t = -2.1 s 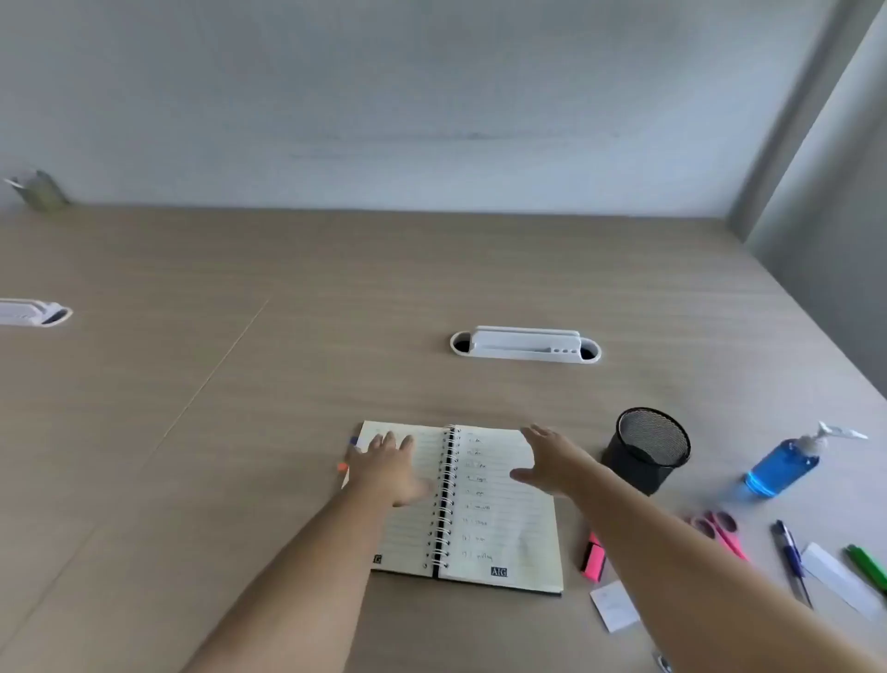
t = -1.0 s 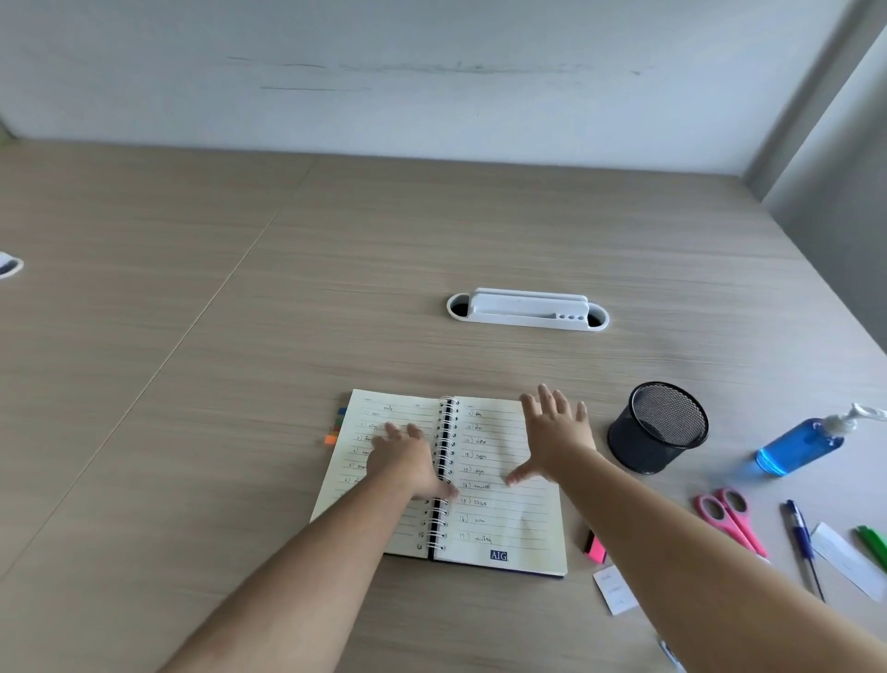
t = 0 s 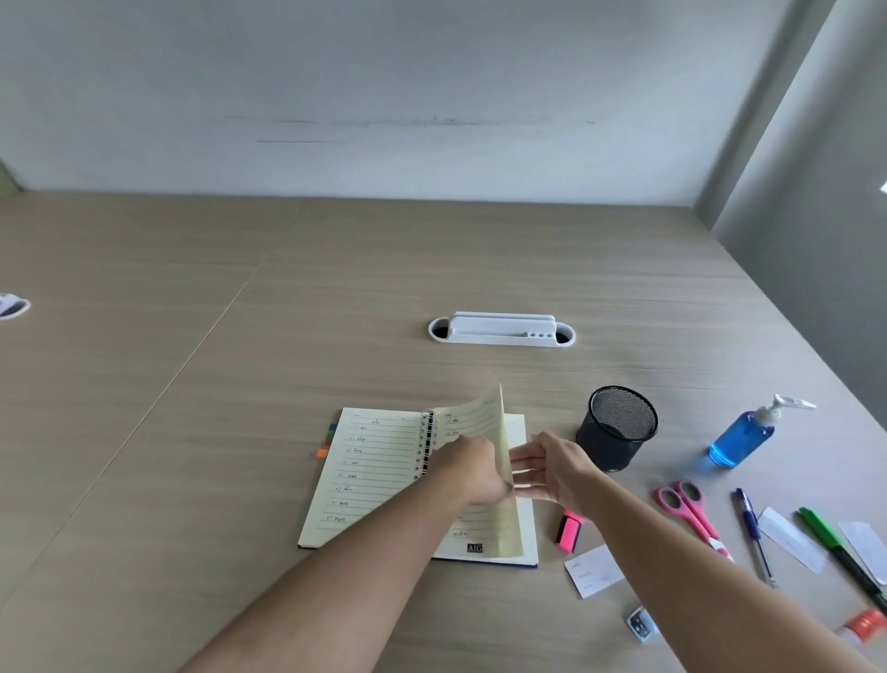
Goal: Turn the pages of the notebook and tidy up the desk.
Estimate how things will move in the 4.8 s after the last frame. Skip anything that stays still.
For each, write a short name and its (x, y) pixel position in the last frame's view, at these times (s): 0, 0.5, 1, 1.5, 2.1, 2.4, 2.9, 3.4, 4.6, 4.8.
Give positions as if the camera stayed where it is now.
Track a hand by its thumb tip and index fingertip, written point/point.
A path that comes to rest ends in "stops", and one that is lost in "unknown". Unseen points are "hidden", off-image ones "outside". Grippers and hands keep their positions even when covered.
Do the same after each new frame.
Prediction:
spiral notebook: (421, 483) (422, 486) (420, 486) (421, 484) (422, 485) (424, 480) (424, 480) (422, 482) (436, 383) (439, 382)
left hand: (512, 486)/(487, 480) (470, 463)/(461, 460) (295, 485)/(301, 490) (401, 523)/(406, 417) (395, 564)/(402, 440) (388, 564)/(398, 441) (515, 467)/(508, 425) (462, 568)/(442, 445) (450, 440)/(445, 374) (479, 431)/(466, 375)
right hand: (534, 441)/(508, 463) (512, 438)/(479, 463) (481, 519)/(471, 463) (480, 524)/(470, 463) (482, 522)/(471, 462) (485, 517)/(484, 439) (628, 470)/(610, 471) (522, 544)/(515, 478) (497, 439)/(498, 383) (513, 405)/(510, 389)

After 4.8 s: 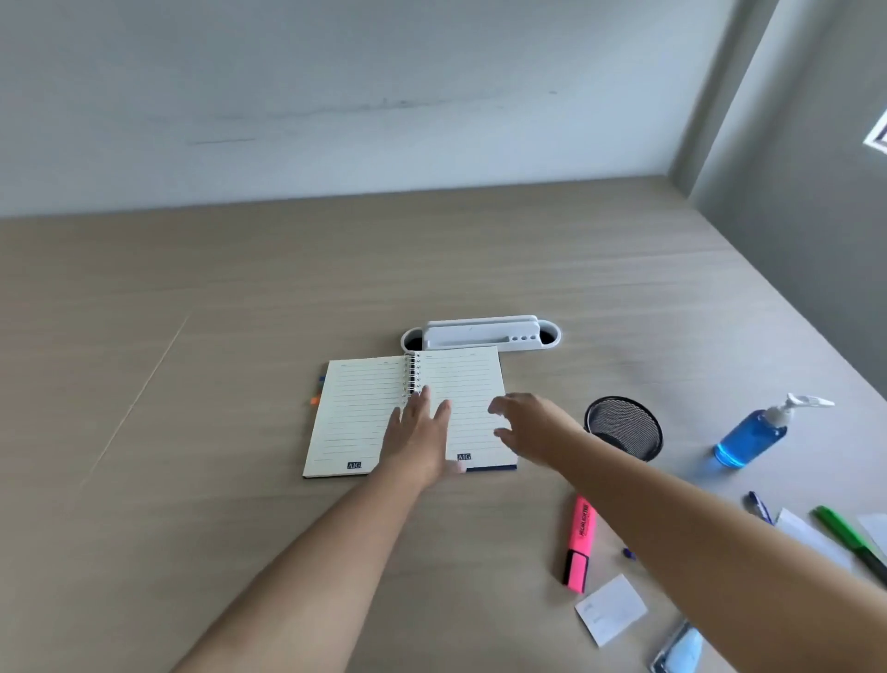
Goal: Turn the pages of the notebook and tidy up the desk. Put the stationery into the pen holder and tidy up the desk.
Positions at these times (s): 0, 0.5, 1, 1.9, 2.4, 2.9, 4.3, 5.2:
pink highlighter: (579, 544) (591, 545) (568, 532) (615, 435) (625, 436) stops
blue ballpoint pen: (629, 554) (629, 554) (646, 537) (637, 423) (632, 409) (632, 409) hidden hidden
light blue stapler: (681, 651) (681, 651) (681, 651) (681, 651) (681, 651) (679, 639) (608, 442) (603, 448)
pink scissors: (708, 530) (708, 530) (708, 530) (708, 530) (708, 530) (717, 544) (656, 408) (685, 402)
left hand: (463, 464)/(443, 399) (607, 544)/(566, 522) (563, 540)/(559, 539) (605, 433)/(607, 414) (690, 467)/(667, 465) (682, 638)/(672, 623) (612, 445)/(617, 435) (810, 562)/(775, 549)
right hand: (498, 430)/(493, 410) (675, 571)/(671, 553) (660, 556)/(654, 543) (636, 416)/(639, 417) (728, 448)/(722, 443) (711, 561)/(732, 558) (648, 411)/(644, 405) outside

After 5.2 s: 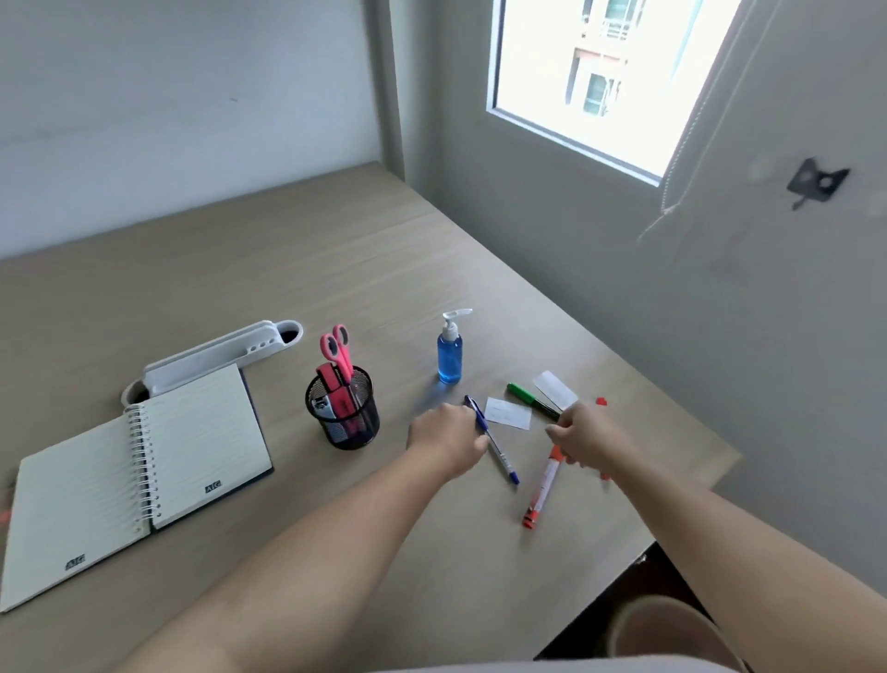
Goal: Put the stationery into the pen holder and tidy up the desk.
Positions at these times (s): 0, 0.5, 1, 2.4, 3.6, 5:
blue and silver pen: (492, 441) (503, 429) (364, 364) (248, 316) stops
orange-capped marker: (545, 486) (553, 467) (427, 349) (272, 311) stops
red-capped marker: (603, 420) (603, 420) (603, 420) (603, 420) (506, 376) (350, 373)
green and black marker: (535, 402) (535, 402) (535, 402) (535, 402) (454, 390) (330, 384)
left hand: (484, 428)/(469, 430) (495, 434)/(473, 434) (365, 362)/(363, 368) (494, 361)/(488, 347) (442, 382)/(441, 382) (334, 372)/(319, 355)
right hand: (555, 427)/(562, 446) (534, 462)/(551, 478) (421, 343)/(427, 356) (552, 349)/(566, 368) (498, 379)/(497, 378) (348, 375)/(359, 370)

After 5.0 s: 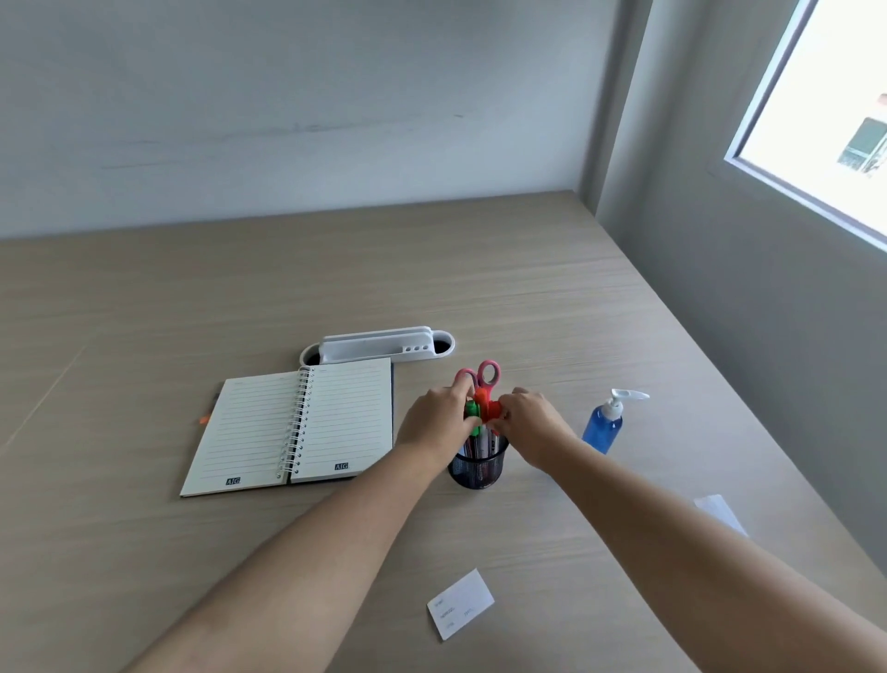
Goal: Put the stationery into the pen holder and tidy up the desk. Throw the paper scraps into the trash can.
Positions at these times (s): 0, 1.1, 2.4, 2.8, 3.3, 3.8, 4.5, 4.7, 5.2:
red-capped marker: (495, 420) (452, 340) stops
green and black marker: (473, 423) (428, 344) stops
black mesh pen holder: (477, 454) (436, 379) (424, 358) stops
blue pump bottle: (604, 426) (604, 426) (604, 426) (587, 415) (499, 347) stops
white paper scrap: (460, 604) (460, 604) (460, 604) (460, 604) (460, 604) (460, 604) (460, 604) (483, 580) (492, 563)
white paper scrap: (644, 528) (644, 528) (644, 528) (644, 528) (644, 528) (644, 528) (644, 528) (625, 529) (625, 550)
left hand: (481, 412)/(471, 389) (414, 372)/(405, 368) (611, 410)/(602, 383) (604, 389)/(604, 387) (510, 320)/(508, 318) (500, 330)/(496, 307) (462, 628)/(508, 556) (498, 601)/(515, 543) (496, 601)/(498, 520)
right hand: (490, 418)/(502, 415) (455, 367)/(460, 363) (619, 466)/(628, 448) (575, 435)/(579, 405) (495, 360)/(496, 338) (516, 376)/(519, 355) (655, 527)/(604, 489) (641, 538)/(603, 505) (661, 589)/(601, 514)

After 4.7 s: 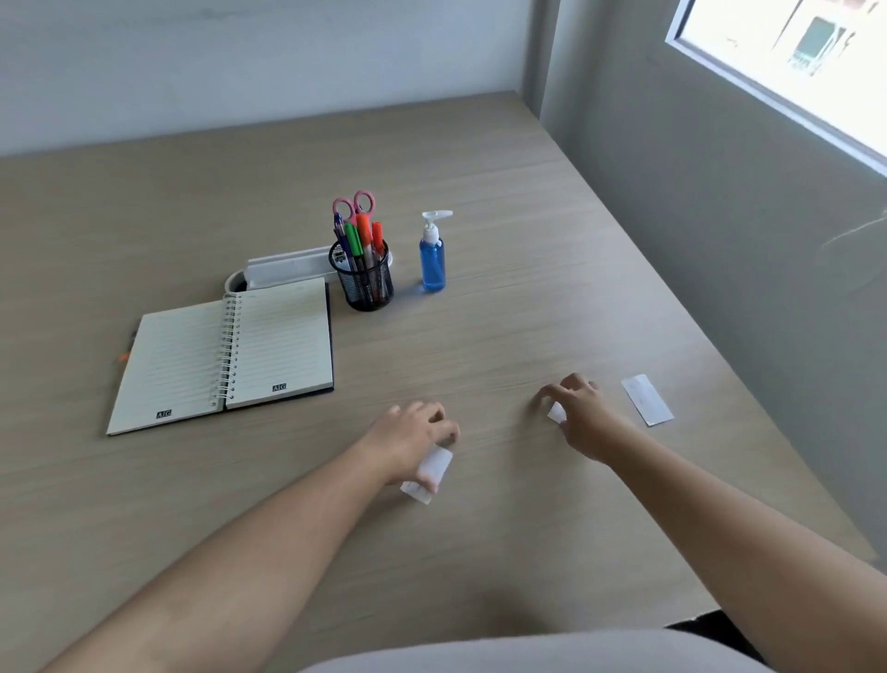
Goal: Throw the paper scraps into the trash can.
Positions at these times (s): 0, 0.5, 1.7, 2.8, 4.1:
white paper scrap: (428, 473) (436, 458) (534, 393) (558, 412) outside
white paper scrap: (559, 413) (559, 432) (570, 405) (595, 433) outside
white paper scrap: (647, 400) (647, 400) hidden (688, 441) outside
left hand: (441, 487)/(456, 437) (439, 488)/(440, 419) (549, 420)/(550, 399) (572, 436)/(571, 423) outside
right hand: (572, 418)/(538, 395) (588, 458)/(537, 403) (588, 415)/(597, 392) (699, 440)/(691, 434) outside

